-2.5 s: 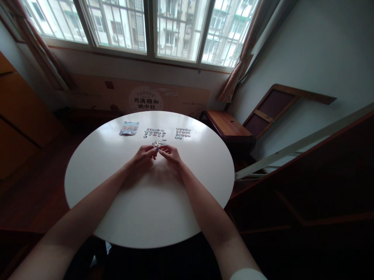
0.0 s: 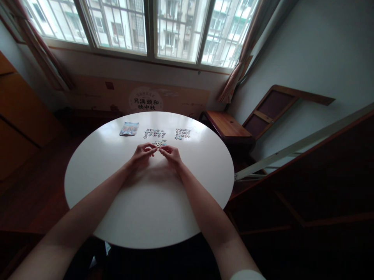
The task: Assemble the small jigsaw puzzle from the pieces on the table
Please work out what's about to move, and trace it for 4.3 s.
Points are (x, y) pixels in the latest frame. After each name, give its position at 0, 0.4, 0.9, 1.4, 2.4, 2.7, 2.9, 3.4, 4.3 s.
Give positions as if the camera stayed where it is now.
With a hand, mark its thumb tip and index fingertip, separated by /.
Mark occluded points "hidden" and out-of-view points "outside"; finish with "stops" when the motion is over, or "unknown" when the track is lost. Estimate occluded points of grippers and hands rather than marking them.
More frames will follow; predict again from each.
small dark blue puzzle piece: (158, 149) (158, 148) (158, 149) (157, 148) (162, 155) (162, 155) (162, 156) (160, 151) hidden
left hand: (158, 150)/(157, 150) (157, 148)/(156, 149) (157, 149)/(156, 149) (156, 149)/(155, 149) (156, 147)/(156, 148) (157, 148)/(156, 149) (156, 148)/(156, 148) (162, 155)/(162, 152) (143, 147)/(142, 148)

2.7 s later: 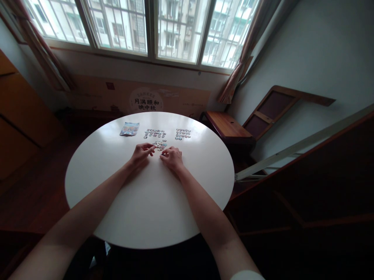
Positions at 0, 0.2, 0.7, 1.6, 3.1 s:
left hand: (157, 148)/(156, 149) (156, 148)/(156, 149) (162, 155)/(162, 152) (143, 147)/(143, 148) (156, 144)/(152, 140)

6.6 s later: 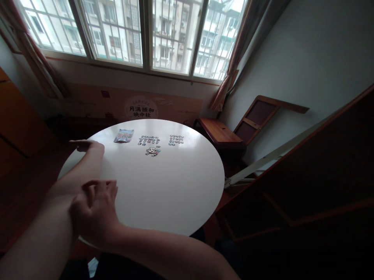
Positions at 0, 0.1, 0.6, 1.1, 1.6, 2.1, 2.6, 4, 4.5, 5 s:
right hand: (73, 206)/(79, 192) (80, 198)/(85, 186) (65, 218)/(73, 201) (111, 192)/(109, 192) (161, 154)/(159, 155) (157, 160)/(155, 161) (159, 159)/(156, 159) (165, 154)/(162, 155) (161, 157)/(160, 158) (161, 157)/(160, 159)

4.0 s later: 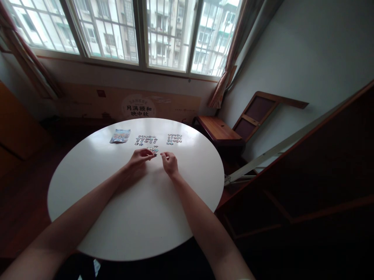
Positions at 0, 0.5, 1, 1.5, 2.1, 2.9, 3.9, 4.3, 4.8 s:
right hand: (163, 153)/(160, 154) (159, 156)/(158, 158) (159, 157)/(158, 159) (160, 157)/(159, 159) (160, 156)/(159, 158) (157, 159)/(156, 158) stops

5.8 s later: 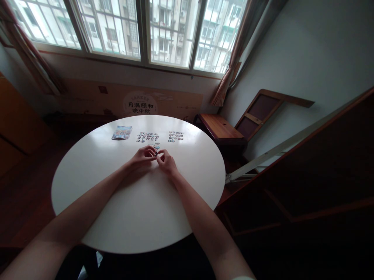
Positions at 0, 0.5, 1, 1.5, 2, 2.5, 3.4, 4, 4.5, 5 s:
left hand: (158, 158)/(156, 153) (157, 157)/(155, 153) (146, 148)/(142, 146) (141, 148)/(138, 146) (139, 149)/(137, 147) (137, 151)/(142, 149) (153, 149)/(150, 143) (152, 147)/(150, 141) (153, 157)/(155, 150) (154, 159)/(157, 153)
right hand: (157, 158)/(157, 154) (156, 157)/(156, 153) (157, 158)/(156, 152) (156, 159)/(155, 154) (155, 160)/(153, 160) stops

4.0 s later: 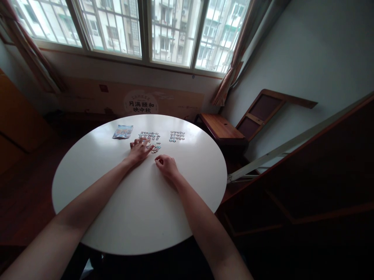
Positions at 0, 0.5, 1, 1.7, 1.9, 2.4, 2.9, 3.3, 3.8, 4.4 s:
left hand: (153, 147)/(150, 141) (154, 157)/(156, 150) (155, 159)/(158, 153) (154, 157)/(157, 154) (153, 157)/(155, 155) (153, 157)/(154, 156) stops
right hand: (156, 161)/(155, 161) (156, 162)/(154, 161) (156, 161)/(154, 161) (155, 161)/(154, 161) (156, 162)/(154, 162) (156, 162)/(154, 161) (156, 161)/(154, 161) (156, 162)/(154, 162) (156, 161)/(154, 161) (161, 157)/(159, 154)

